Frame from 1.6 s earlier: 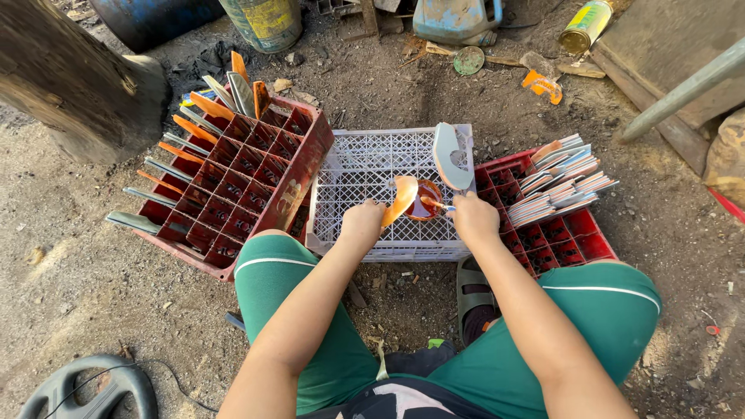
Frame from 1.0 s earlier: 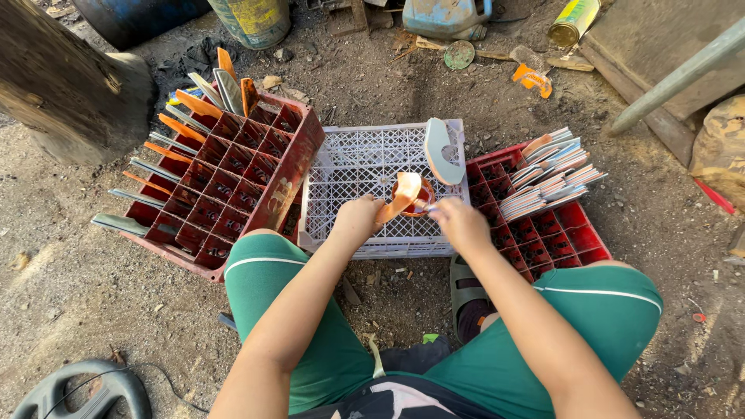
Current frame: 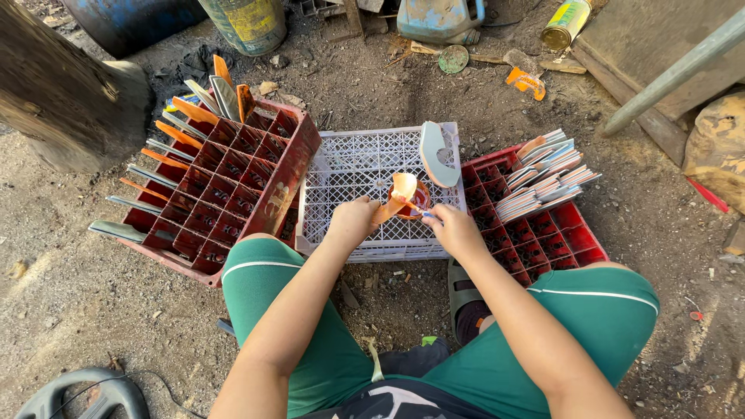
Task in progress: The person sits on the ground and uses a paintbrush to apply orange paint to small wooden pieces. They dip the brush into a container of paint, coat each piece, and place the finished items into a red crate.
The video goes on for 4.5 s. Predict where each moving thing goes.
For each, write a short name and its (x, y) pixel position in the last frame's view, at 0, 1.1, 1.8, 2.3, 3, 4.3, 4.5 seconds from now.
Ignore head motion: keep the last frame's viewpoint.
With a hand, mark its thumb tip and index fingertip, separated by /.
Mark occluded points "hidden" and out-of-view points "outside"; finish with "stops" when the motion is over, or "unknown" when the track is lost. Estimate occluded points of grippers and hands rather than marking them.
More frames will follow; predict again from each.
orange-painted wooden piece: (397, 198) (404, 197) (406, 198) (385, 185) (381, 209) (389, 208) (390, 209)
small paintbrush: (421, 211) (445, 192) (446, 192) (421, 204) (435, 186) (418, 201) (435, 201)
left hand: (376, 219)/(377, 207) (378, 220)/(381, 204) (380, 218)/(382, 205) (373, 210)/(369, 192) (368, 209)/(387, 206) (377, 209)/(398, 209) (378, 211)/(397, 208)
right hand: (425, 214)/(435, 212) (442, 205)/(450, 199) (440, 206)/(448, 199) (431, 218)/(437, 212) (446, 198)/(453, 195) (426, 208)/(432, 204) (441, 206)/(444, 209)

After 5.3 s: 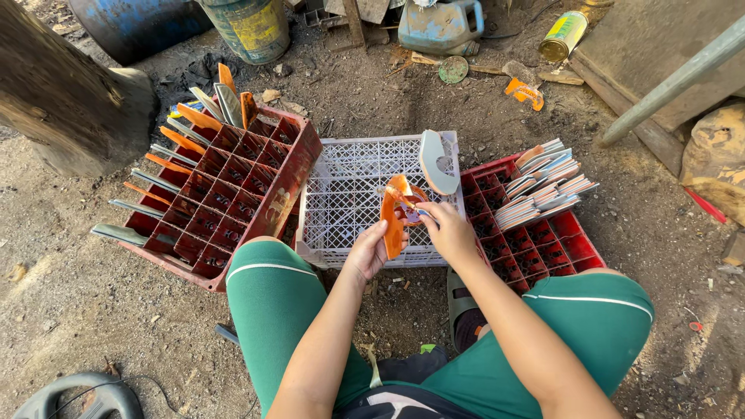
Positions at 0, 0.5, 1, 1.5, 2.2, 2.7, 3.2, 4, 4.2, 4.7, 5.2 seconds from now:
orange-painted wooden piece: (392, 216) (392, 216) (384, 213) (382, 213) (381, 215) (380, 214) (366, 201) (96, 237) (121, 224) (131, 221) (130, 220)
small paintbrush: (416, 209) (430, 199) (417, 204) (438, 196) (427, 201) (446, 186) (424, 208) (415, 206) (411, 205) (419, 207) (419, 207)
left hand: (382, 218)/(397, 214) (380, 219)/(397, 216) (372, 216)/(391, 210) (368, 216)/(389, 211) (367, 217)/(388, 215) (368, 217)/(388, 213) (354, 209)/(374, 200) (78, 241)/(83, 212) (93, 230)/(95, 211) (107, 225)/(112, 164) (129, 230)/(108, 153)
right hand: (426, 214)/(426, 204) (430, 209)/(431, 200) (428, 212)/(429, 202) (439, 208)/(440, 199) (430, 212)/(430, 206) (448, 198)/(448, 190) (437, 216)/(442, 204) (434, 204)/(443, 183) (434, 201)/(448, 178) (434, 182)/(445, 170) (431, 183)/(439, 178)

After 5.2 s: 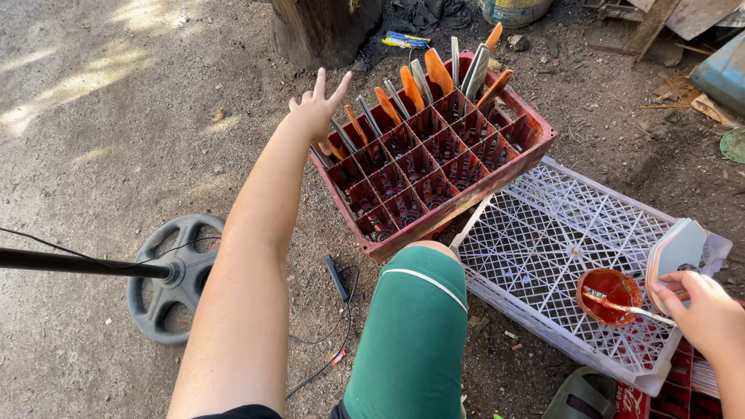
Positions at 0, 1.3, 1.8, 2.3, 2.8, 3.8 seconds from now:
left hand: (327, 158)/(351, 75) (311, 134)/(316, 129) (321, 151)/(319, 125) (313, 135)/(321, 119) (316, 129)/(316, 126) (316, 128)/(314, 123)
right hand: (656, 286)/(669, 286) (652, 288)/(662, 287) (653, 290)/(661, 288) (650, 290)/(659, 287) (604, 258)/(607, 248) (317, 129)/(318, 117)

